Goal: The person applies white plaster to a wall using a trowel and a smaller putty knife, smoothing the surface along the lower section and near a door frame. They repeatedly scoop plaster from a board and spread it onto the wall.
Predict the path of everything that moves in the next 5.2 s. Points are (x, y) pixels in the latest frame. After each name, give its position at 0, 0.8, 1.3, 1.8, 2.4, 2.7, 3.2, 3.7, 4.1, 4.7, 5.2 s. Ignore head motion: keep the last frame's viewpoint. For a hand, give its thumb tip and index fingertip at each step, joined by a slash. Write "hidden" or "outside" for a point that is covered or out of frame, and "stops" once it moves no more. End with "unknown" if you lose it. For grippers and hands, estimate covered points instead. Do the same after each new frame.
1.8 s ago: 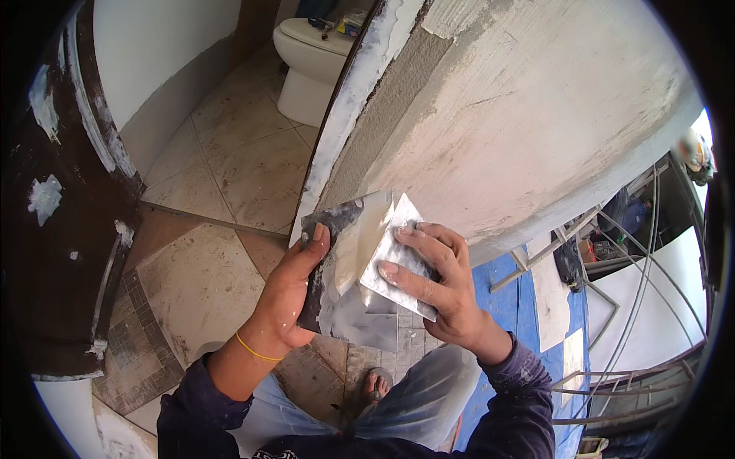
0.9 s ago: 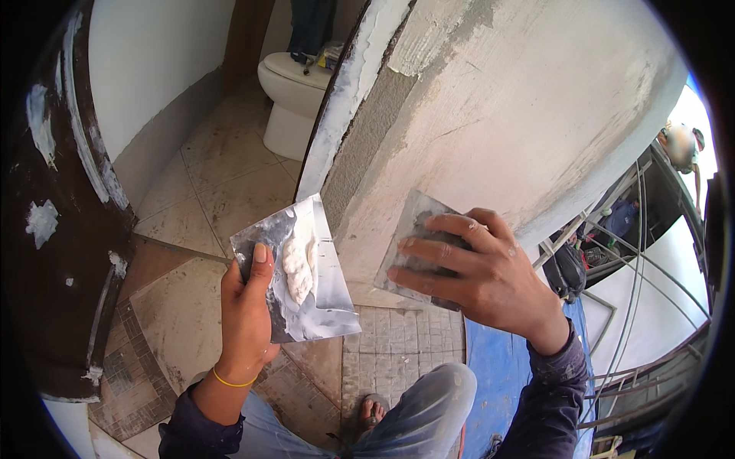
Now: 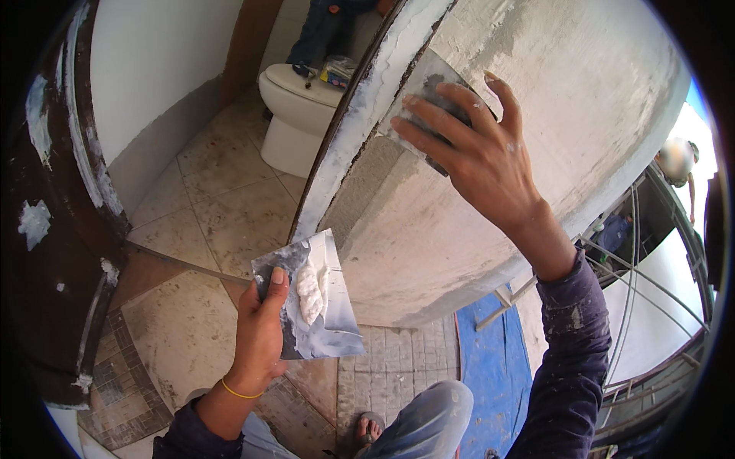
large metal plaster-holding blade: (310, 296) (336, 327) (323, 305) (321, 305) (319, 303) (318, 305) (316, 308) (333, 326) (347, 317) (356, 340) (355, 340)
small metal putty scraper: (431, 111) (387, 321) (469, 85) (459, 63) (432, 126) (418, 125) (480, 189) (406, 306) (429, 336) (414, 333) (395, 369)
left hand: (282, 272)/(293, 270) (315, 290)/(347, 287) (294, 276)/(315, 266) (292, 274)/(315, 268) (291, 272)/(314, 266) (291, 270)/(314, 266) (286, 272)/(313, 266) (307, 289)/(336, 284) (308, 295)/(335, 284) (335, 305)/(357, 308) (328, 303)/(346, 304)
right hand: (434, 144)/(404, 124) (393, 351)/(363, 338) (476, 123)/(441, 90) (477, 92)/(436, 67) (447, 159)/(403, 138) (423, 156)/(398, 129) (486, 216)/(454, 179) (408, 329)/(386, 303) (406, 370)/(426, 333) (428, 315)/(424, 306) (409, 333)/(391, 336)

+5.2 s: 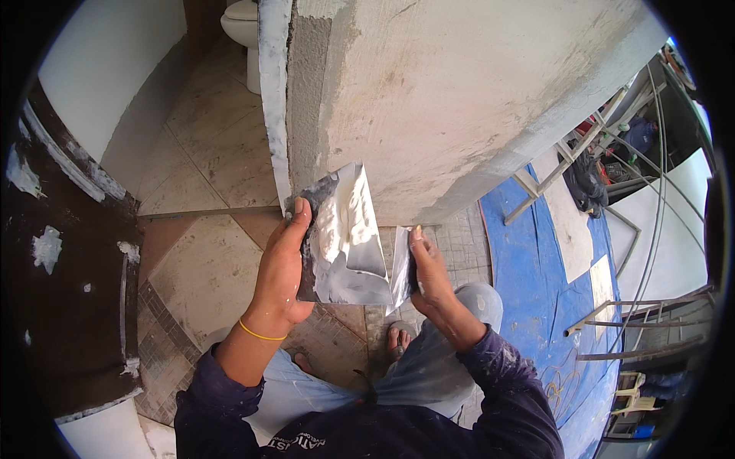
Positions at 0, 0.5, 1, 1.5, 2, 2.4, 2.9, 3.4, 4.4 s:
large metal plaster-holding blade: (342, 238) (317, 215) (370, 272) (348, 251) (332, 247) (302, 238) (315, 241) (315, 246) (309, 236)
small metal putty scraper: (402, 270) (391, 246) (428, 193) (395, 266) (413, 239) (414, 213) (349, 34) (338, 31) (356, 224)
left hand: (301, 201)/(328, 200) (279, 223)/(303, 218) (356, 260)/(347, 278) (322, 217)/(353, 214) (310, 206)/(324, 210) (278, 202)/(296, 205) (298, 207)/(307, 216) (302, 210)/(311, 223) (274, 202)/(304, 191)
right hand: (411, 225)/(394, 231) (411, 218)/(404, 205) (466, 175)/(446, 167) (382, 306)/(371, 312) (451, 283)/(404, 259) (442, 256)/(387, 240) (366, 68)/(317, 50) (358, 58)/(318, 39) (368, 267)/(320, 261)

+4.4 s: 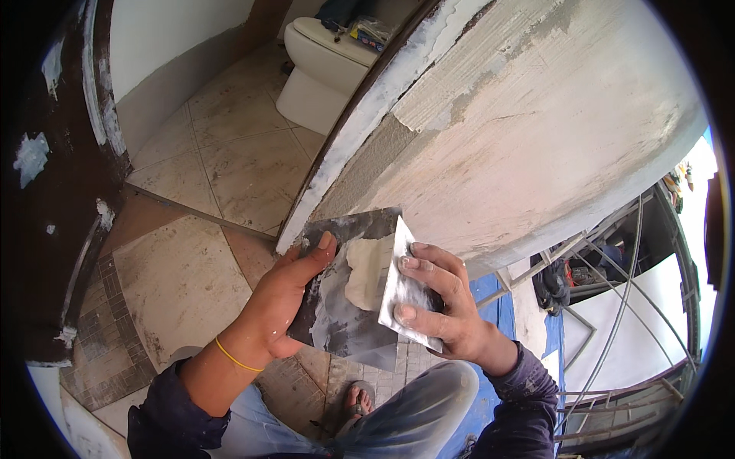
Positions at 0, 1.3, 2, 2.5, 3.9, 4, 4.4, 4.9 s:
large metal plaster-holding blade: (348, 285) (291, 256) (293, 254) (333, 281) (273, 239) (269, 236) (271, 240) (326, 286)
small metal putty scraper: (411, 287) (409, 153) (430, 157) (387, 294) (383, 166) (384, 166) (404, 179) (383, 303)
left hand: (327, 240)/(352, 239) (277, 214)/(289, 225) (279, 217)/(290, 221) (308, 236)/(334, 235) unknown
right hand: (399, 327)/(384, 315) (414, 183)/(393, 151) (439, 188)/(409, 159) (381, 325)/(363, 311) (388, 196)/(364, 169) (388, 196)/(365, 167) (409, 207)/(383, 179) (383, 336)/(361, 330)

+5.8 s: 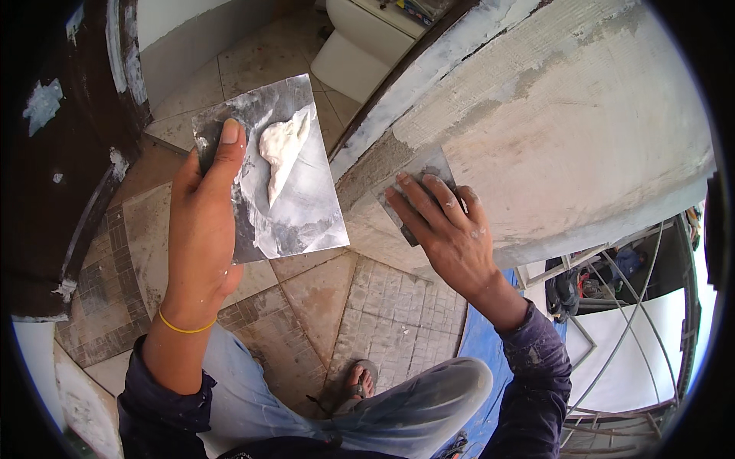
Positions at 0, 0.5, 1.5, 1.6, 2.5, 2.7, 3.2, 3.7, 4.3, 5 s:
large metal plaster-holding blade: (272, 170) (271, 173) (345, 248) (348, 251) (297, 206) (292, 206) (291, 205) (280, 208) (349, 253) (362, 272)
small metal putty scraper: (418, 194) (401, 155) (425, 275) (396, 276) (410, 142) (438, 166) (388, 156) (441, 216) (458, 244) (424, 302)
left hand: (230, 116)/(246, 129) (242, 128)/(256, 128) (328, 194)/(354, 201) (330, 196)/(361, 204) (254, 146)/(290, 148) (245, 147)/(284, 148) (236, 144)/(282, 147) (238, 150)/(275, 149) (317, 196)/(337, 202) (345, 222)/(367, 227)
right hand: (421, 225)/(395, 196) (404, 185)/(388, 156) (416, 300)/(399, 287) (401, 308)/(379, 304) (411, 177)/(401, 142) (436, 197)/(424, 163) (388, 193)/(379, 159) (439, 236)/(426, 203) (459, 270)/(442, 239) (418, 337)/(410, 336)

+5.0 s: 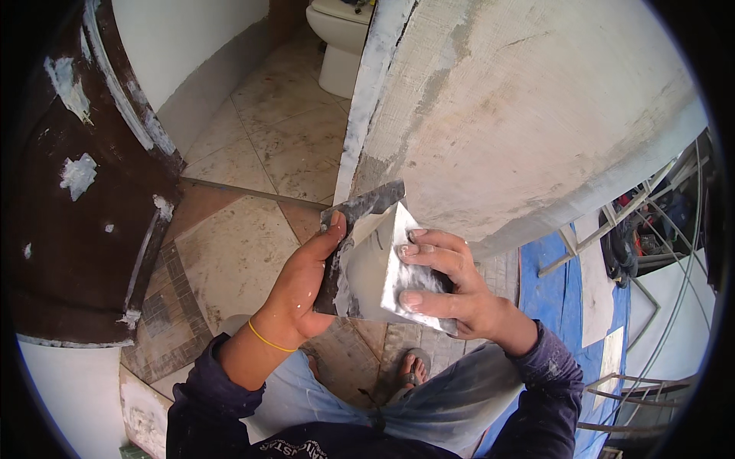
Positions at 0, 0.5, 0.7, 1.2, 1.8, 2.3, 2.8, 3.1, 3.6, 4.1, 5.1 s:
large metal plaster-holding blade: (362, 255) (324, 216) (240, 185) (249, 186) (232, 196) (233, 197) (240, 196) (266, 201) (301, 225) (251, 193) (227, 193)
small metal putty scraper: (416, 273) (385, 258) (371, 283) (347, 231) (346, 205) (345, 203) (359, 204) (398, 228) (361, 214) (321, 253) (350, 204)
left hand: (336, 214)/(363, 215) (289, 204)/(305, 217) (189, 182)/(205, 167) (213, 173)/(227, 160) (209, 183)/(219, 173) (210, 184)/(223, 175) (217, 181)/(228, 172) (245, 181)/(256, 173) (275, 194)/(288, 189) (221, 177)/(230, 186) (197, 173)/(197, 167)
right hand: (424, 310)/(393, 303) (413, 295)/(358, 282) (379, 296)/(357, 265) (367, 233)/(352, 223) (357, 212)/(350, 199) (356, 211)/(350, 198) (368, 209)/(362, 194) (416, 235)/(405, 222) (358, 240)/(339, 216) (350, 290)/(304, 265) (359, 212)/(354, 197)

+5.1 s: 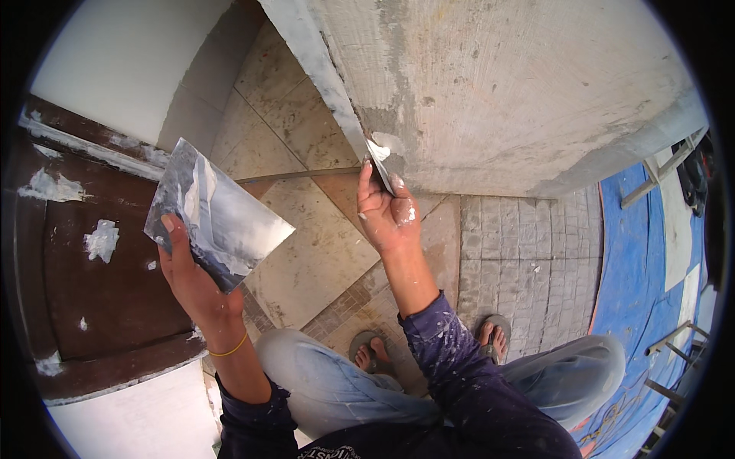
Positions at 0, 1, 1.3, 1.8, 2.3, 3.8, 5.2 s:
large metal plaster-holding blade: (214, 218) (217, 213) (217, 215) (244, 214) (287, 234) (253, 206) (313, 253)
small metal putty scraper: (381, 166) (382, 162) (399, 163) (411, 201) (344, 200) (361, 151) (422, 222)
left hand: (166, 220)/(176, 204) (173, 214)/(185, 196) (171, 216)/(184, 198) (200, 209)/(214, 193) (239, 211)/(259, 194) (227, 209)/(234, 199) (281, 219)/(302, 205)
right hand: (395, 173)/(384, 158) (395, 172)/(385, 154) (414, 164)/(397, 146) (433, 211)/(422, 194) (376, 236)/(301, 225) (382, 162)/(370, 147) (446, 264)/(377, 236)

